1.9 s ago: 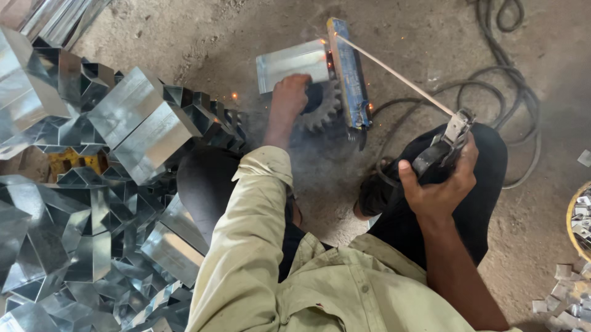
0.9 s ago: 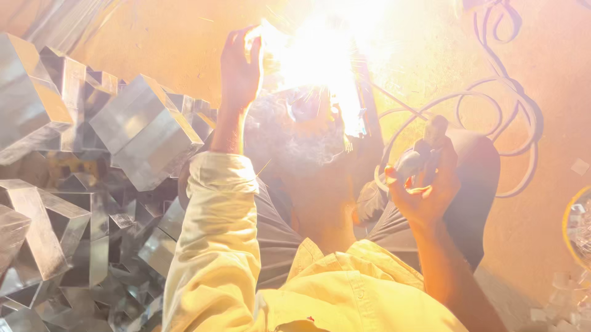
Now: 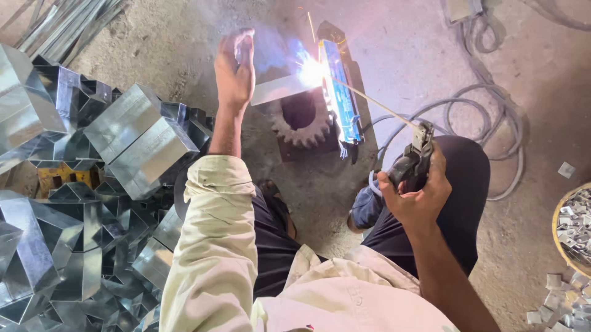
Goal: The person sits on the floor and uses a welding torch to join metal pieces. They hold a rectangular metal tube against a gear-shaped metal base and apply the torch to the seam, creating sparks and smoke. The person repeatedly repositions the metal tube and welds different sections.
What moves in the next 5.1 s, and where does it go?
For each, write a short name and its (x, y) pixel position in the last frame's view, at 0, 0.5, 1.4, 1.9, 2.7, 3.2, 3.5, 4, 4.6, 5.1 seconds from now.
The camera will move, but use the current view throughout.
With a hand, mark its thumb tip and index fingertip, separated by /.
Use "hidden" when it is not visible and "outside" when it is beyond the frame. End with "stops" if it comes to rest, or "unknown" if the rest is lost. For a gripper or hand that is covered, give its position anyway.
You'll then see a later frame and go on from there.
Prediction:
welding electrode holder with rod: (416, 158) (426, 159) (423, 157) (419, 159) (411, 162) (409, 161) (408, 158) (410, 160) (493, 169) (510, 173)
rectangular sheet-metal tube: (284, 88) (284, 88) (275, 82) (284, 69) (280, 77) (277, 77) (276, 76) (277, 75) (283, 77) outside
left hand: (247, 40)/(248, 31) (242, 36)/(238, 23) (269, 76)/(256, 71) (276, 70)/(265, 66) (275, 77)/(279, 81) (272, 76)/(276, 80) (271, 75)/(275, 78) (272, 73)/(275, 75) (269, 78)/(268, 75) (336, 50)/(331, 22)
right hand: (381, 172)/(423, 141) (387, 169)/(438, 140) (385, 171)/(435, 141) (383, 173)/(433, 145) (377, 179)/(419, 144) (375, 175)/(423, 141) (373, 173)/(426, 147) (377, 175)/(416, 141) (444, 171)/(513, 164) (478, 168)/(514, 167)

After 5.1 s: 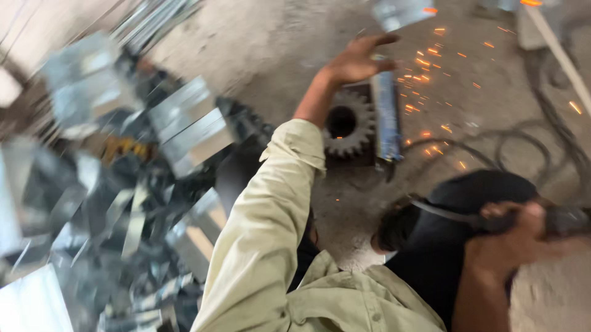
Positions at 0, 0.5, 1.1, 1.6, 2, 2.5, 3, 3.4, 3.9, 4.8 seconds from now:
welding electrode holder with rod: (559, 221) (509, 195) (503, 180) (474, 186) (457, 186) (453, 187) (465, 193) stops
rectangular sheet-metal tube: (404, 11) (434, 25) (434, 25) (434, 25) hidden hidden hidden hidden hidden hidden
rectangular sheet-metal tube: (197, 142) (180, 161) (205, 130) (345, 108) (333, 92) (342, 96) stops
left hand: (391, 66)/(391, 38) (179, 127)/(173, 126) (211, 148)/(182, 125) (346, 124)/(349, 94) (336, 108)/(337, 69) (335, 82)/(322, 48) (328, 70)/(318, 44) (328, 70)/(320, 43) (330, 70)/(322, 43) (330, 65)/(321, 41)
right hand: (522, 210)/(565, 217) (490, 190)/(519, 185) (460, 187)/(525, 173) (427, 191)/(500, 176) (415, 195)/(480, 176) (412, 196)/(478, 182) (421, 198)/(484, 180) stops

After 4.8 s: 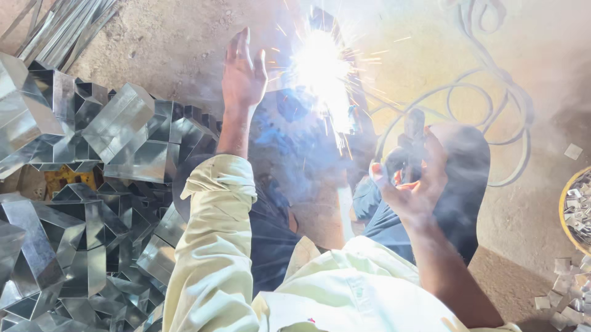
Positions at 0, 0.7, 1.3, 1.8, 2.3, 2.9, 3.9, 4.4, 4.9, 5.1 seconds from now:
welding electrode holder with rod: (410, 148) (410, 150) (420, 145) (419, 147) (405, 153) (405, 154) (409, 149) (419, 149) (426, 150) (424, 152)
rectangular sheet-metal tube: (282, 78) (279, 80) (277, 82) (281, 61) (279, 74) (278, 73) (281, 71) (280, 73) (285, 83) (282, 79)
left hand: (261, 51)/(244, 28) (258, 47)/(241, 23) (295, 90)/(270, 51) (276, 66)/(269, 59) (273, 76)/(274, 76) (274, 76)/(279, 78) (277, 71)/(280, 73) (274, 74)/(276, 75) (295, 101)/(296, 98) (291, 86)/(295, 79)
right hand: (376, 165)/(424, 129) (377, 167)/(408, 140) (383, 161)/(439, 134) (381, 162)/(438, 131) (371, 169)/(423, 137) (373, 172)/(419, 138) (377, 167)/(421, 135) (383, 163)/(435, 138) (389, 165)/(442, 138) (387, 166)/(441, 140)

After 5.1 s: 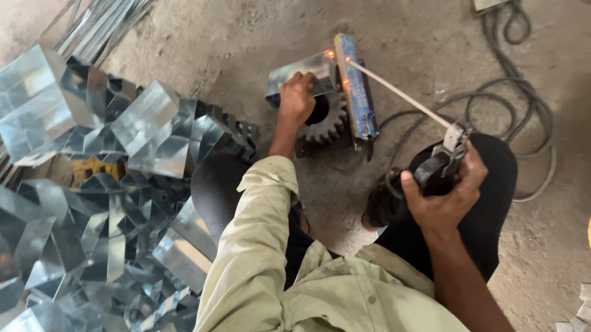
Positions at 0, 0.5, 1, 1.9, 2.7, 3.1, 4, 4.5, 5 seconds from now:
welding electrode holder with rod: (444, 159) (431, 161) (431, 158) (431, 157) (442, 160) (435, 160) (431, 160) (430, 160) (436, 158)
rectangular sheet-metal tube: (301, 78) (298, 90) (301, 86) (301, 86) (302, 91) (303, 68) (305, 70) (304, 70) (312, 62)
left hand: (309, 85)/(313, 79) (315, 78)/(317, 73) (296, 53)/(297, 45) (291, 46)/(292, 37) (315, 104)/(306, 76) (294, 67)/(292, 66) (295, 67)/(290, 69) (282, 65)/(282, 71) (291, 51)/(285, 46)
right hand: (405, 171)/(464, 148) (395, 176)/(453, 150) (396, 176)/(442, 147) (395, 172)/(443, 141) (404, 172)/(461, 148) (398, 173)/(455, 146) (394, 175)/(451, 146) (392, 176)/(449, 147) (400, 171)/(450, 141)

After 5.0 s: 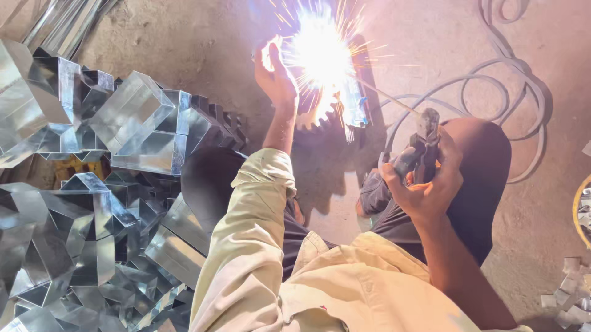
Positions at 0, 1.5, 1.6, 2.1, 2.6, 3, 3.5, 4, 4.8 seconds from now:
welding electrode holder with rod: (423, 146) (467, 144) (455, 141) (440, 141) (434, 163) (413, 171) (402, 168) (410, 167) (409, 163)
rectangular sheet-metal tube: (291, 57) outside outside outside hidden hidden hidden hidden hidden
rectangular sheet-metal tube: (127, 111) (127, 111) (127, 111) (110, 111) (276, 94) (279, 90) (287, 90) stops
left hand: (272, 46)/(265, 42) (162, 45)/(153, 31) (113, 92)/(104, 80) (111, 103)/(101, 94) (290, 110)/(287, 74) (295, 104)/(295, 72) (291, 64)/(280, 46) (281, 53)/(279, 41) (286, 50)/(285, 34)
right hand: (388, 162)/(435, 128) (423, 157)/(500, 149) (417, 155)/(498, 150) (402, 160)/(468, 145) (392, 176)/(455, 155) (380, 183)/(434, 154) (369, 182)/(422, 152) (375, 180)/(430, 157) (376, 176)/(429, 149)

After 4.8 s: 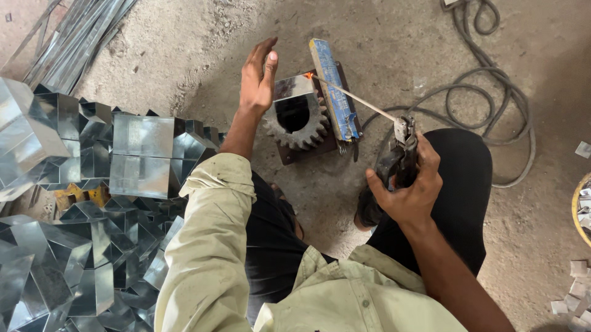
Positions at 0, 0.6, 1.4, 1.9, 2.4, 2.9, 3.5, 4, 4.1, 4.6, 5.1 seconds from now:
welding electrode holder with rod: (401, 152) (399, 148) (418, 150) (416, 147) (405, 150) (403, 153) (402, 150) (412, 147) (409, 146) (414, 143) (415, 146)
left hand: (274, 52)/(274, 39) (273, 52)/(273, 35) (295, 70)/(275, 47) (279, 73)/(264, 72) (274, 81)/(272, 89) (248, 69)/(253, 61) (251, 65)/(255, 53) (255, 86)/(265, 88) (270, 85)/(273, 86) (280, 120)/(286, 110) (281, 94)/(283, 86)
right hand: (369, 168)/(419, 137) (367, 168)/(415, 132) (382, 164)/(437, 136) (380, 163)/(434, 131) (372, 169)/(421, 136) (371, 173)/(418, 141) (374, 171)/(419, 135) (378, 167)/(429, 131) (375, 166)/(424, 131) (377, 164)/(429, 132) (380, 164)/(426, 130)

